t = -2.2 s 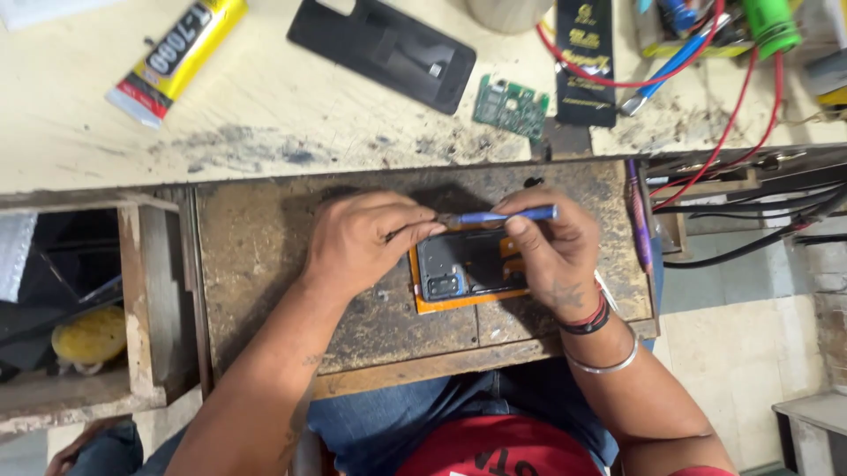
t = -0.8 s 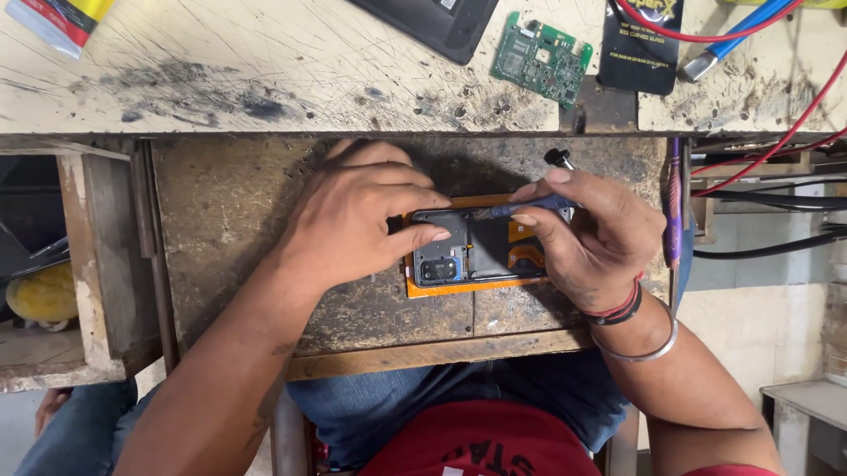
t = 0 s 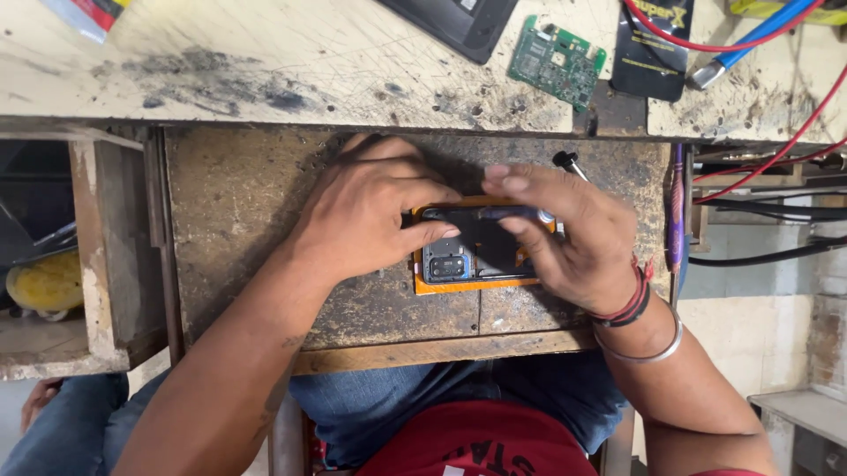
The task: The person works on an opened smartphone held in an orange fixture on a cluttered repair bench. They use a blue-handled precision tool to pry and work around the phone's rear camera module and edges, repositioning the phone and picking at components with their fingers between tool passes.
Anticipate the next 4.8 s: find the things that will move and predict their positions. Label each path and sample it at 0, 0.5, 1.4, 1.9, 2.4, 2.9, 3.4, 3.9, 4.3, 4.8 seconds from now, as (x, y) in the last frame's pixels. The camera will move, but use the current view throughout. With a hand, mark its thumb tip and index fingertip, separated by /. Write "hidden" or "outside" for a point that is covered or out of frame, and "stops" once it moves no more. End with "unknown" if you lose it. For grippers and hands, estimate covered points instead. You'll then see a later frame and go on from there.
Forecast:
blue precision screwdriver: (506, 213) (500, 214) (494, 214) (490, 216) (498, 214) (490, 205) (496, 202) (514, 187) (428, 176) (425, 171)
left hand: (451, 237)/(453, 203) (452, 239)/(452, 201) (446, 238)/(448, 201) (445, 239)/(451, 201) (443, 238)/(455, 202) (441, 236)/(450, 198) (446, 223)/(450, 195) (241, 99)/(255, 108) (190, 70)/(202, 88) (225, 77)/(237, 101)
right hand: (502, 217)/(515, 188) (493, 212)/(510, 183) (486, 209)/(500, 182) (487, 226)/(494, 193) (490, 229)/(499, 193) (479, 213)/(488, 176) (491, 213)/(499, 165) (499, 193)/(517, 151) (410, 179)/(421, 172) (414, 174)/(419, 171)

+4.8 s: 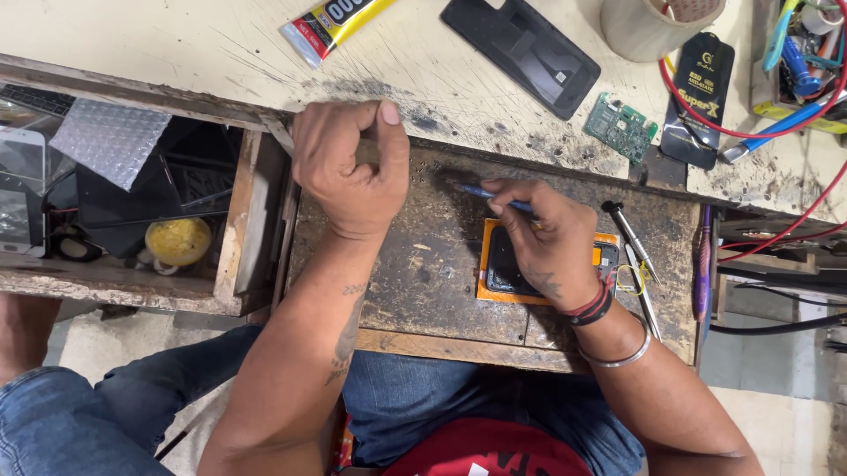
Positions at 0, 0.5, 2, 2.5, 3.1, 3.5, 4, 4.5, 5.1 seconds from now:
blue precision screwdriver: (506, 200) (582, 202) (571, 218) (592, 214) (585, 260) (559, 269) (560, 266) (573, 265) (574, 265)
left hand: (388, 106)/(383, 124) (508, 224)/(513, 171) (489, 206)/(486, 195) (493, 227)/(495, 188) (495, 259)/(501, 218) (498, 259)/(503, 217) stops
right hand: (495, 201)/(501, 199) (593, 201)/(612, 189) (564, 212)/(588, 206) (588, 210)/(622, 203) (567, 260)/(608, 235) (560, 283)/(565, 274) (544, 267)/(569, 244) (548, 259)/(581, 240) (547, 262)/(580, 241)

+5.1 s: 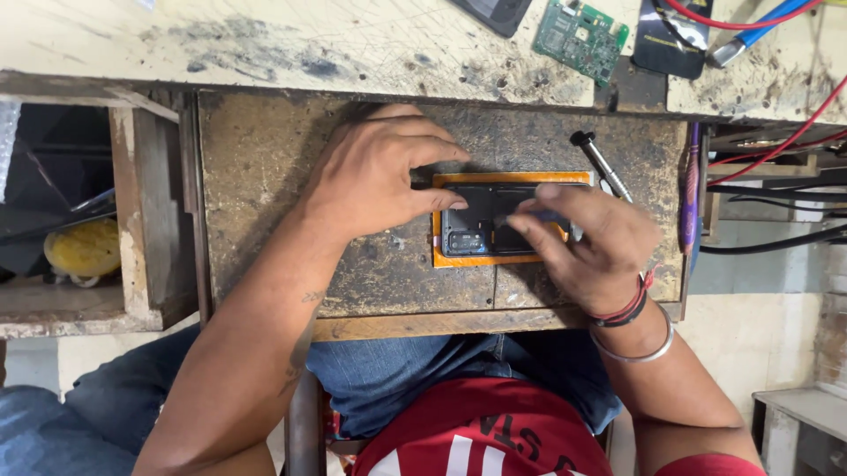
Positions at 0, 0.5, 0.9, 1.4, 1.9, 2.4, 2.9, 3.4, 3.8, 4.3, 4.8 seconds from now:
blue precision screwdriver: (540, 216) (530, 214) (532, 219) (529, 211) (483, 148) (427, 141) (555, 133) (547, 141) (551, 142) (549, 149) (541, 160)
left hand: (460, 208)/(464, 159) (462, 208)/(463, 161) (460, 208)/(466, 159) (468, 200)/(463, 165) (251, 53)/(286, 67) (268, 51)/(297, 70) (443, 149)/(442, 113) (463, 181)/(461, 155) (458, 168)/(459, 151) stops
right hand: (511, 214)/(544, 187) (508, 212)/(530, 191) (512, 227)/(534, 188) (510, 219)/(531, 173) (466, 145)/(496, 143) (416, 144)/(434, 139) (562, 126)/(595, 111) (553, 135)/(581, 117) (556, 136)/(585, 120) (551, 147)/(584, 138) (540, 160)/(577, 152)

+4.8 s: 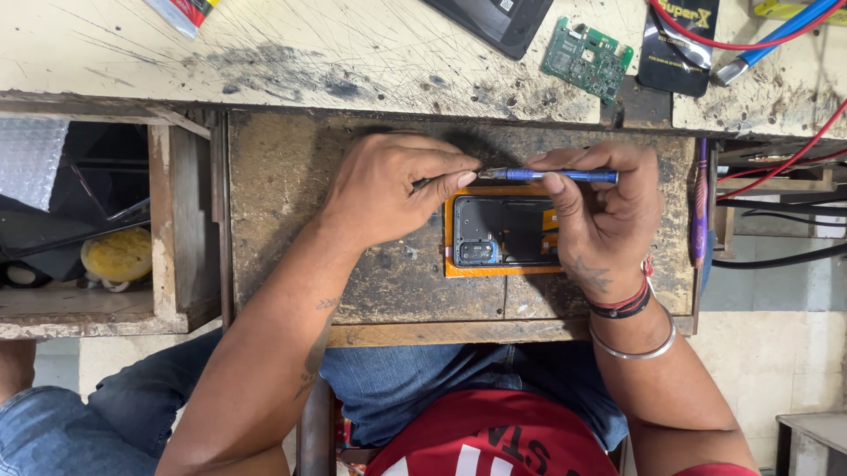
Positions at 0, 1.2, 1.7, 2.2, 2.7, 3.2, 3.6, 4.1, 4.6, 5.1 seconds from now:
blue precision screwdriver: (549, 176) (517, 184) (512, 178) (495, 183) hidden hidden hidden (510, 165) (538, 159) (536, 163)
left hand: (471, 180)/(472, 169) (456, 191)/(455, 186) (462, 195)/(461, 185) (459, 197)/(456, 187) (450, 196)/(454, 183) (435, 196)/(447, 178) (431, 191)/(444, 174) (445, 184)/(453, 170) (458, 185)/(456, 166) (461, 184)/(456, 169)
right hand: (548, 175)/(584, 168) (494, 185)/(513, 146) (494, 181)/(509, 151) (483, 188)/(492, 151) (466, 194)/(467, 157) (460, 197)/(453, 156) (453, 197)/(451, 152) (487, 173)/(520, 119) (513, 166)/(568, 133) (510, 166)/(565, 141)

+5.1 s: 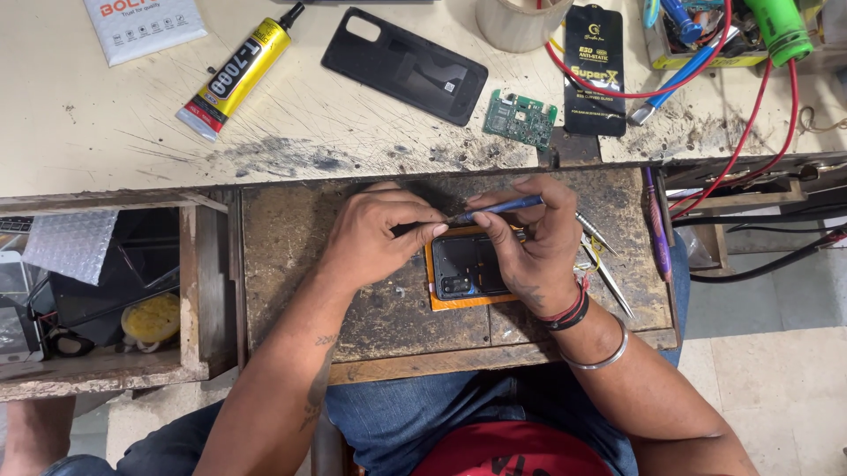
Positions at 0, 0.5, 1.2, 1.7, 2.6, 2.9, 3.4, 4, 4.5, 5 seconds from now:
blue precision screwdriver: (500, 208) (496, 212) (493, 234) (485, 240) (458, 252) (458, 252) (462, 251) (466, 249) (469, 244) (455, 248)
left hand: (444, 232)/(439, 219) (444, 235)/(443, 219) (449, 252)/(445, 223) (451, 252)/(446, 224) (447, 249)/(448, 223) (447, 247)/(448, 223) (447, 250)/(447, 223) (447, 247)/(445, 224) (450, 245)/(450, 219) (435, 219)/(439, 205)
right hand: (480, 212)/(520, 187) (479, 215)/(517, 192) (470, 250)/(495, 200) (465, 255)/(485, 210) (463, 273)/(459, 252) (457, 268)/(453, 239) (451, 272)/(443, 248) (459, 260)/(463, 226) (460, 256)/(463, 221) (450, 257)/(444, 229)

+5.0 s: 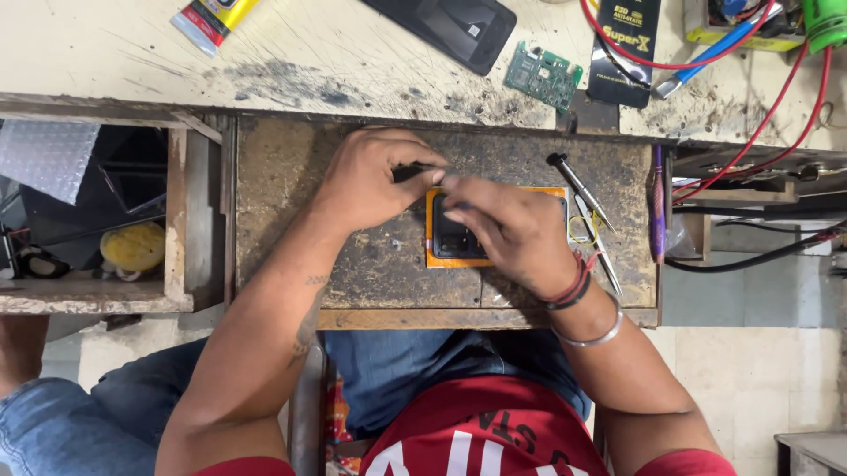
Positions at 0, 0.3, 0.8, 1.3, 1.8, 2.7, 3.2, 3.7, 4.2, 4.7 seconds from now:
blue precision screwdriver: (459, 205) (467, 200) (468, 198) (470, 176) (409, 155) (511, 162) (506, 165) stops
left hand: (440, 175)/(445, 160) (417, 148)/(416, 142) (325, 97)/(329, 89) (310, 79)/(310, 70) (321, 75)/(320, 64) (450, 189)/(458, 151) (441, 177)/(439, 162) stops
right hand: (453, 214)/(451, 184) (451, 213)/(463, 170) (449, 211)/(458, 172) (453, 176)/(484, 175) (400, 162)/(407, 155) (519, 159)/(530, 150) (512, 164)/(524, 154) (511, 166)/(524, 156) (509, 168)/(522, 157) (504, 169)/(518, 160)

